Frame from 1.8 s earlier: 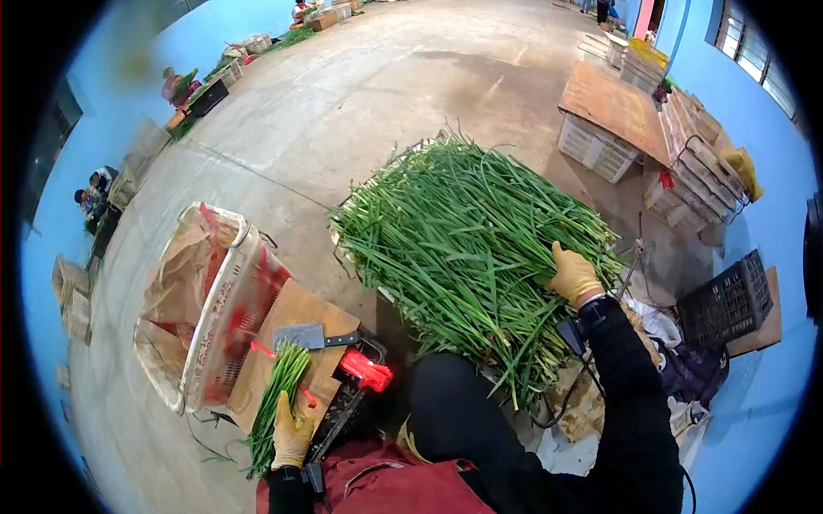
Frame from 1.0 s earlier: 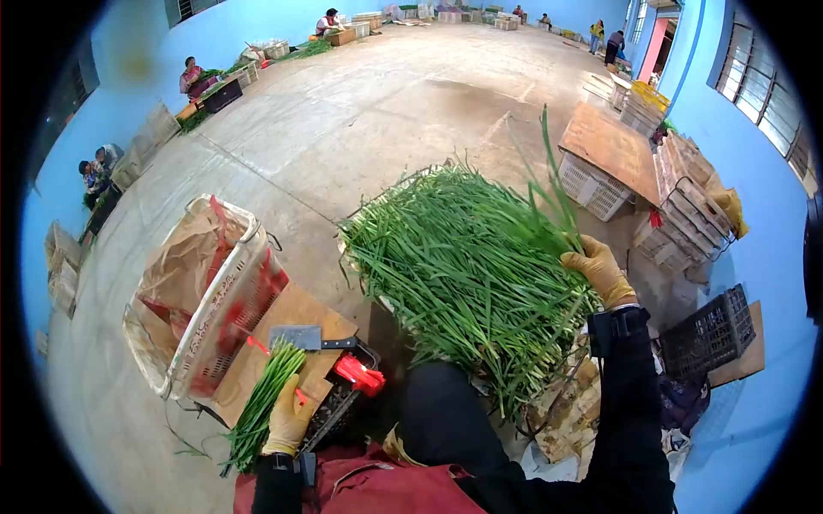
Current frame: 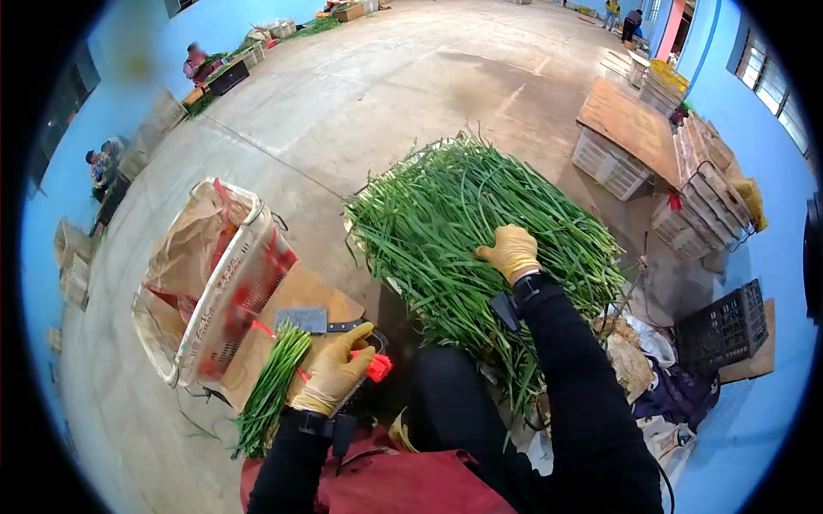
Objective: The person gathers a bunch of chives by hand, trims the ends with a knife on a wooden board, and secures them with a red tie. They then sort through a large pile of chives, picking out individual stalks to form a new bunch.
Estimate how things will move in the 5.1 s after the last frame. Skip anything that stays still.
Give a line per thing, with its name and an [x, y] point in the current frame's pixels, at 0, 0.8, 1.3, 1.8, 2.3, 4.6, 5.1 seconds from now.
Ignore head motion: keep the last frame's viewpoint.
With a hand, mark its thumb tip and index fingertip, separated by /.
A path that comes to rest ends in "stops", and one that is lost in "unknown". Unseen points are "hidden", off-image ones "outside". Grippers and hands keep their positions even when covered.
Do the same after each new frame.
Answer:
handful of long leafy chives: [469, 257] [440, 310] [480, 308] [460, 316] [466, 328] hidden hidden
thin chive flower stem: hidden [368, 210] [331, 241] [328, 279] [361, 304] outside outside
left hand: [371, 352]/[368, 330] [439, 287]/[457, 284] [414, 273]/[441, 287] [408, 290]/[430, 294] [400, 297]/[428, 305] outside outside
right hand: [488, 245]/[502, 244] [479, 332]/[463, 295] [544, 333]/[545, 295] [504, 318]/[505, 308] [488, 329]/[486, 319] [309, 327]/[318, 305] [356, 287]/[351, 274]

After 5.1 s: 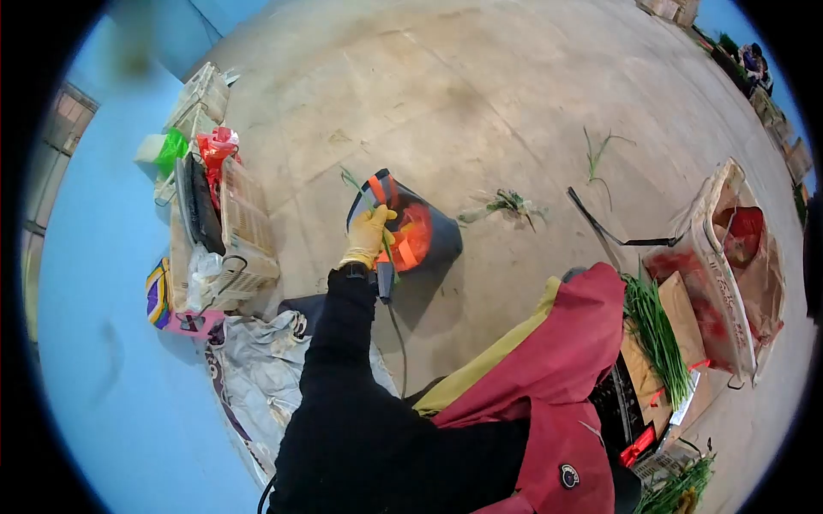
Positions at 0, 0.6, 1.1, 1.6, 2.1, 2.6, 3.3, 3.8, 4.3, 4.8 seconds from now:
handful of long leafy chives: hidden hidden hidden hidden hidden hidden [592, 257] [591, 230] hidden hidden
thin chive flower stem: [379, 225] [393, 236] [404, 241] [404, 241] [404, 241] hidden hidden hidden hidden hidden
left hand: [383, 207]/[393, 217] [384, 234]/[371, 234] [369, 254]/[356, 244] [362, 276]/[361, 275] [354, 297]/[352, 295] [400, 221]/[395, 222] [593, 205]/[589, 198] [590, 199]/[591, 188] [587, 191]/[586, 180] [592, 179]/[590, 177]
right hand: [686, 503]/[691, 497] [685, 496]/[688, 491] [681, 494]/[690, 489] [682, 495]/[683, 488] [672, 496]/[674, 490] [677, 484]/[682, 476] [675, 366]/[689, 345] [667, 350]/[677, 340] stops

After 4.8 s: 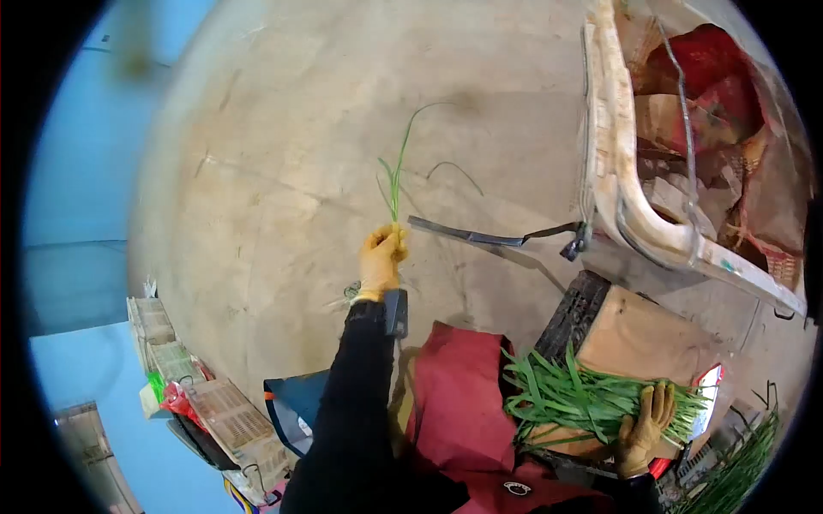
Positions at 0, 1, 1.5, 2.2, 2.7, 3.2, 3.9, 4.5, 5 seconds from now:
single branching chive stalk: [395, 190] outside outside outside outside outside hidden hidden hidden
left hand: [394, 232]/[393, 225] outside outside outside [318, 479]/[329, 489] [299, 440]/[311, 439] [613, 496]/[636, 479] [630, 501]/[655, 486] [621, 492]/[643, 475]
right hand: [630, 417]/[650, 388] outside outside outside outside outside outside outside unknown

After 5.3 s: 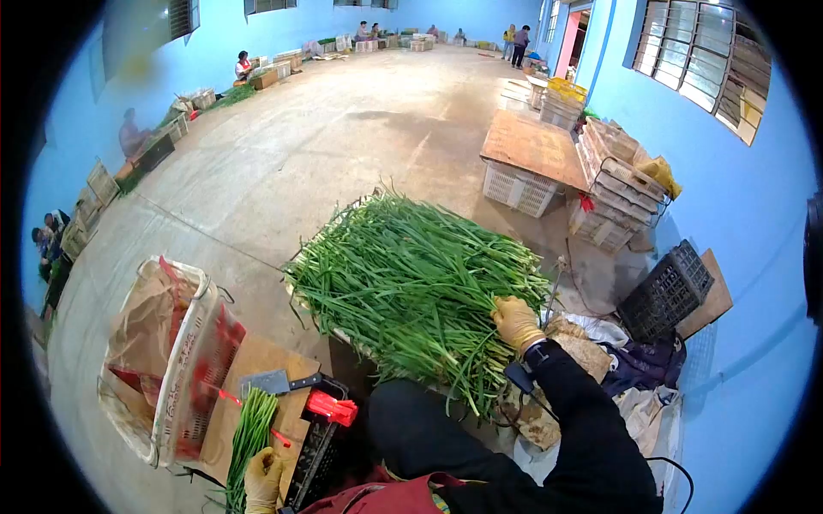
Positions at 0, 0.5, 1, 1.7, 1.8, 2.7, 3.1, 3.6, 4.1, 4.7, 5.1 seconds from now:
handful of long leafy chives: [457, 298] [457, 304] [462, 288] [469, 245] [466, 250] [453, 279] [463, 258] [463, 286] [465, 270] [474, 267] [474, 290]
left hand: [276, 464]/[266, 452] [281, 462]/[274, 452] [283, 461]/[275, 453] [286, 461]/[280, 451] [288, 461]/[282, 452] [306, 471]/[299, 462] [300, 472]/[297, 463] [303, 473]/[300, 465] [298, 471]/[296, 465] [305, 439]/[304, 431] [425, 396]/[424, 380]
right hand: [496, 313]/[497, 307] [503, 332]/[503, 292] [499, 305]/[500, 285] [506, 271]/[509, 265] [507, 281]/[510, 274] [499, 312]/[500, 281] [505, 283]/[499, 260] [495, 314]/[499, 283] [508, 294]/[511, 275] [512, 282]/[510, 271] [497, 326]/[505, 296]

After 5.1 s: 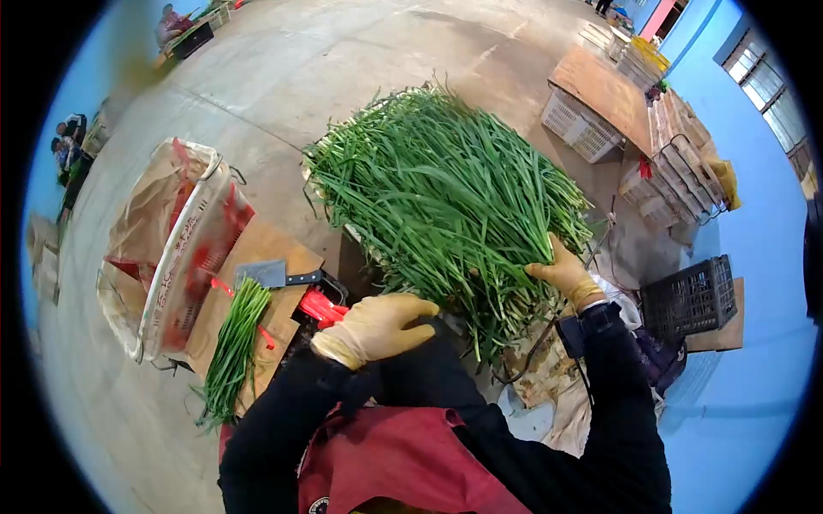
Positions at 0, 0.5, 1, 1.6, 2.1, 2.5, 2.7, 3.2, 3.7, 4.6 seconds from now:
handful of long leafy chives: [514, 218] [513, 221] [520, 219] [546, 210] [660, 86] [498, 144] [411, 215] [431, 226] [463, 167] [447, 150]
left hand: [429, 332]/[432, 310] [484, 315]/[500, 291] [499, 312]/[517, 278] [496, 314]/[515, 276] [497, 316]/[514, 279] [507, 281]/[506, 232] [404, 235]/[451, 227] [431, 240]/[444, 236] [479, 222]/[464, 191] [425, 196]/[461, 190]
right hand: [529, 268]/[546, 235] [528, 281]/[547, 226] [536, 275]/[531, 255] [563, 269]/[556, 252] [665, 209]/[653, 185] [519, 260]/[511, 236] [447, 312]/[438, 278] [464, 274]/[464, 246] [465, 246]/[463, 205] [483, 201]/[445, 196]

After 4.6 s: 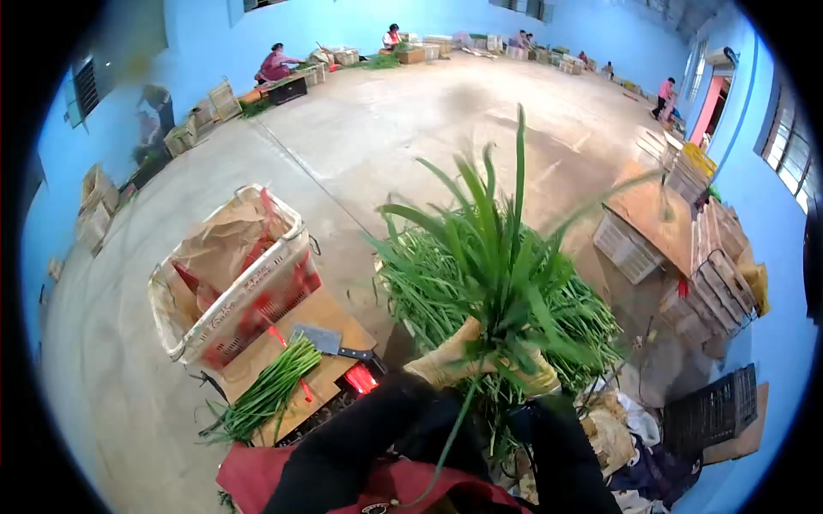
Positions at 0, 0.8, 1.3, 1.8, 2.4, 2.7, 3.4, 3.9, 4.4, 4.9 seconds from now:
handful of long leafy chives: [499, 283] [218, 318] [192, 417] [165, 468] [174, 486] [167, 484] [168, 480] [187, 491] [192, 452] [180, 480]
thin chive flower stem: [598, 206] [287, 263] [215, 368] [267, 402] [311, 347] [288, 342] [161, 401] [157, 370] hidden hidden
left hand: [476, 316]/[505, 315] [246, 343]/[237, 314] [202, 412]/[202, 398] [158, 465]/[155, 449] [153, 490]/[154, 485] [165, 482]/[162, 468] [173, 475]/[167, 460] [180, 486]/[177, 472] [217, 475]/[209, 461] [182, 477]/[176, 464]
right hand: [518, 327]/[491, 318] [275, 385]/[267, 359] [217, 397]/[212, 378] [277, 372]/[261, 370] [334, 352]/[316, 347] [293, 340]/[284, 336] [158, 412]/[162, 411] [159, 383]/[163, 379] [191, 446]/[188, 444] [223, 454]/[227, 456]

